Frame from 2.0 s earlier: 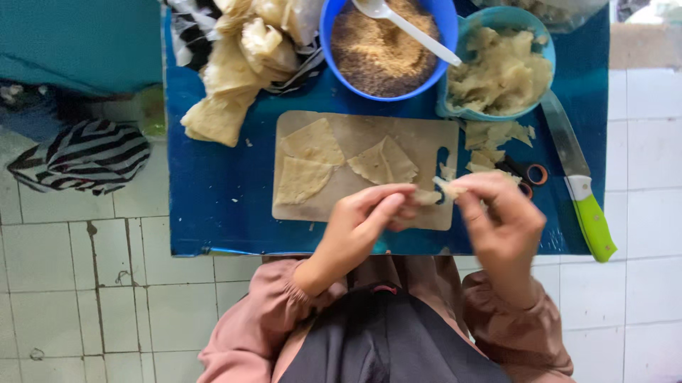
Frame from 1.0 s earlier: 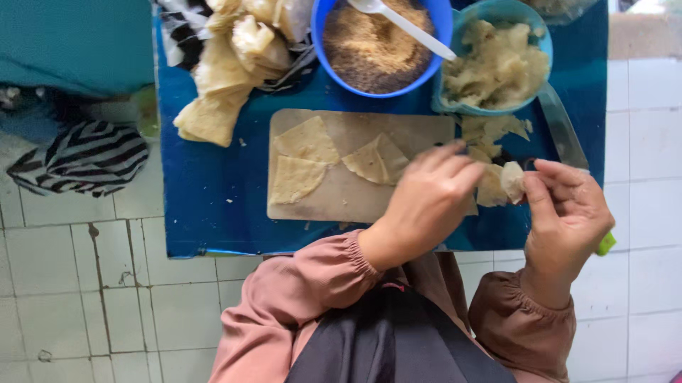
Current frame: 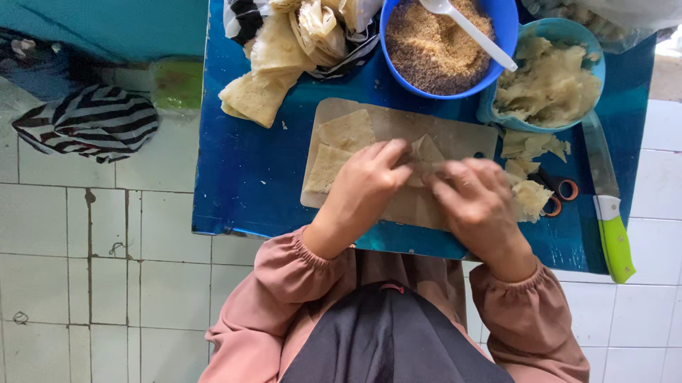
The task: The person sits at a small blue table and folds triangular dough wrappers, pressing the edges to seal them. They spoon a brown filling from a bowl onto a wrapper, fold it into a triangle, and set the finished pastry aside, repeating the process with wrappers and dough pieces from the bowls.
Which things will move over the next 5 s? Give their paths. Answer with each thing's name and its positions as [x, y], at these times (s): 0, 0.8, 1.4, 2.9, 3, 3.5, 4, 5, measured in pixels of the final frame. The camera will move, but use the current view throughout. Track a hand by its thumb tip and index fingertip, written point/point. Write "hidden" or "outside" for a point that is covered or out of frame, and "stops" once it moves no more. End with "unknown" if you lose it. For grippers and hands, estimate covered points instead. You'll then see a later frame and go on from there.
white plastic spoon: [467, 28] [467, 28] [467, 28] [467, 28] [467, 28] [492, 38] [526, 24] [452, 193]
left hand: [399, 178]/[407, 166] [409, 165]/[397, 153] [412, 160]/[404, 156] [395, 164]/[391, 162] [397, 167]/[391, 162] [401, 167]/[391, 159] [401, 168]/[389, 162] [406, 173]/[399, 169]
right hand: [443, 193]/[433, 176] [471, 170]/[478, 161] [489, 125]/[494, 115] [516, 130]/[519, 109] [509, 76]/[527, 64] [534, 39]/[535, 36] [569, 1]/[546, 9] [462, 222]/[463, 211]

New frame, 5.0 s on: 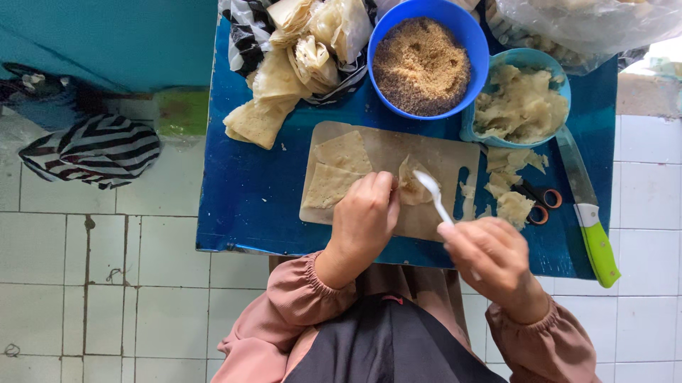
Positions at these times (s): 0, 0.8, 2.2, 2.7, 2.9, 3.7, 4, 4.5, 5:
white plastic spoon: [440, 210] [435, 65] stops
triangular dough wrapper: [412, 183] [415, 180] [414, 174] [413, 173] [413, 172] [410, 175] [412, 171] [409, 161] [447, 126]
left hand: [396, 192]/[390, 188] [398, 186]/[394, 179] [396, 183]/[397, 178] [389, 190]/[394, 181] [393, 184]/[395, 176] [391, 183]/[393, 175] [393, 188]/[395, 176] [387, 174]/[399, 138] [344, 171]/[341, 142]
right hand: [449, 236]/[449, 225] [430, 181]/[440, 176] [419, 187]/[419, 181] [419, 191]/[419, 177] [420, 178]/[421, 171] [415, 185]/[417, 176] [421, 188]/[420, 173] [426, 181]/[417, 156] [471, 133]/[468, 121]

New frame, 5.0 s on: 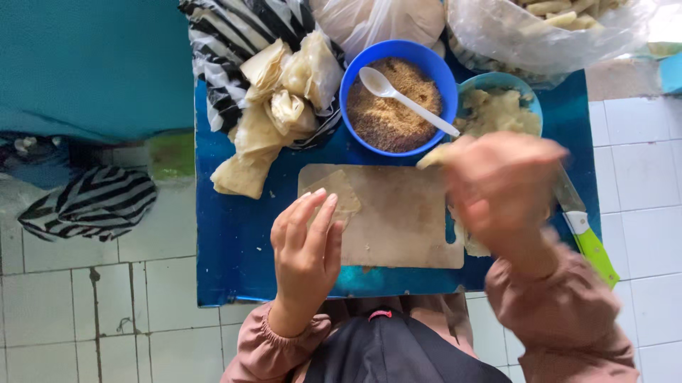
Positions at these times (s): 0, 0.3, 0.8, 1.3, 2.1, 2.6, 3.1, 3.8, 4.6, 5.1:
squarish dough wrapper piece: [494, 182] [494, 182] [494, 182] [528, 206] [437, 231] [415, 229] [404, 226] [406, 225] [412, 219] [412, 219]
small torn dough strip: hidden hidden hidden hidden hidden hidden hidden hidden [431, 266] [448, 257]
left hand: [339, 221]/[333, 196] [346, 232]/[340, 210] [405, 248]/[418, 234] [462, 246]/[471, 232] [426, 236]/[434, 222] [401, 246]/[398, 229] [390, 244]/[390, 237] [397, 262]/[410, 238] [422, 269]/[430, 257] [397, 245]/[410, 227]
right hand: [457, 170]/[451, 161] [637, 40]/[635, 18] [494, 208]/[500, 198] [565, 200]/[549, 198] [460, 253]/[456, 235] [427, 224]/[432, 220] [421, 229]/[411, 215] [432, 244]/[431, 225] [446, 294]/[442, 281] [459, 261]/[460, 255]

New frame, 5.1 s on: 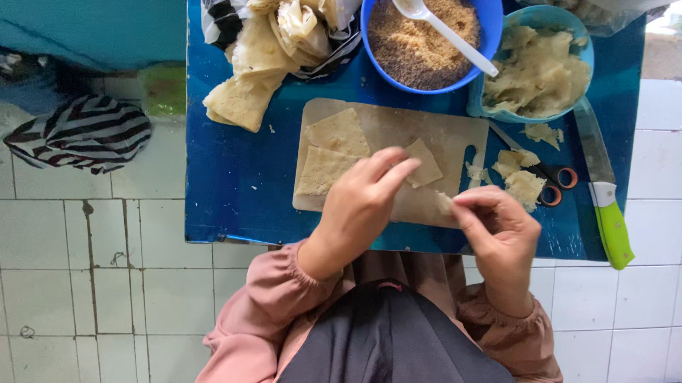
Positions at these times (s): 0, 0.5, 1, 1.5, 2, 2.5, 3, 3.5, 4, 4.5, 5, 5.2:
white plastic spoon: [443, 29] [443, 29] [443, 29] [443, 29] [443, 29] [443, 29] [443, 29] [443, 29] [509, 21] [519, 2] [493, 146] [470, 164]
small torn dough strip: [444, 203] [415, 177] [408, 186] hidden hidden hidden hidden hidden hidden hidden hidden hidden
left hand: [392, 184]/[408, 164] [384, 199]/[394, 181] [379, 209]/[398, 179] [390, 212]/[403, 185] [382, 209]/[399, 172] [384, 213]/[394, 177] [397, 210]/[402, 179] [401, 174]/[386, 160] [397, 166]/[390, 150] [397, 168]/[390, 162] [389, 173]/[389, 153] [391, 174]/[390, 150]
right hand: [456, 208]/[457, 201] [429, 171]/[432, 163] [416, 182]/[420, 172] [496, 128]/[511, 102] [465, 152]/[461, 128] [459, 176]/[422, 140] [464, 171]/[431, 139] [514, 106]/[519, 96] [568, 25]/[568, 8] outside [532, 136]/[509, 138] [496, 157]/[481, 156]

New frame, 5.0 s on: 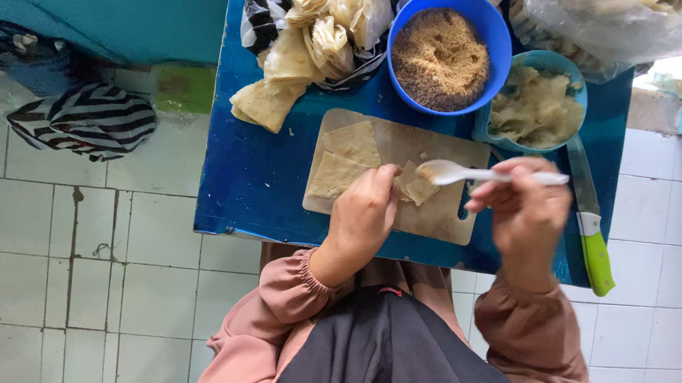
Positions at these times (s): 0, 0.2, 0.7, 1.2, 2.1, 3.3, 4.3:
white plastic spoon: [490, 176] [467, 190] [450, 215] [443, 226] [506, 104] [465, 55] [465, 55]
left hand: [394, 191]/[396, 172] [396, 192]/[397, 170] [391, 192]/[391, 168] [397, 195]/[396, 175] [408, 202]/[400, 196] [404, 194]/[412, 183] [391, 202]/[401, 184]
right hand: [525, 170]/[504, 170] [492, 186]/[478, 184] [463, 228]/[457, 219] [449, 239]/[447, 232] [527, 110]/[532, 111] [428, 202]/[420, 185] [419, 194]/[422, 185]

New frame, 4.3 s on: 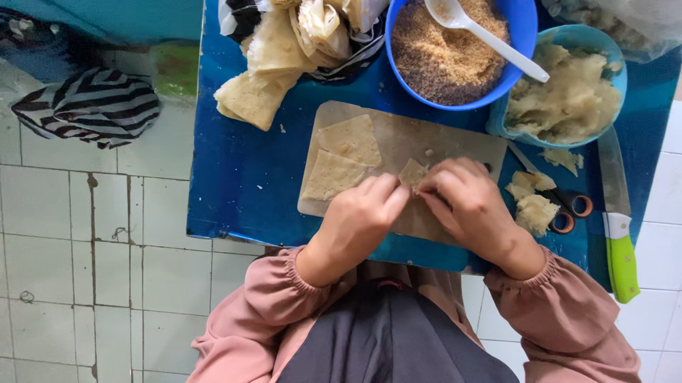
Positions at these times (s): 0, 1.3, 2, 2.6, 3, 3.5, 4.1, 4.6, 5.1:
squarish dough wrapper piece: [413, 177] [412, 174] [403, 162] hidden hidden hidden hidden hidden hidden
ragged dough scrap: [536, 214] [536, 214] [536, 214] [536, 214] [522, 217] [518, 207] [514, 237] [528, 207] [528, 207]
left hand: [392, 209]/[403, 190] [395, 184]/[392, 175] [374, 191]/[383, 147] [377, 191]/[367, 150] [422, 225]/[430, 195] [518, 233]/[521, 206] [498, 262]/[536, 246] [500, 262]/[550, 238] [322, 185]/[302, 172]
right hand: [423, 198]/[426, 189] [426, 185]/[429, 176] [421, 180]/[409, 151] outside [518, 225]/[526, 218] [569, 210]/[565, 189] [547, 213]/[546, 193] [594, 192]/[597, 187] [378, 181]/[375, 173]

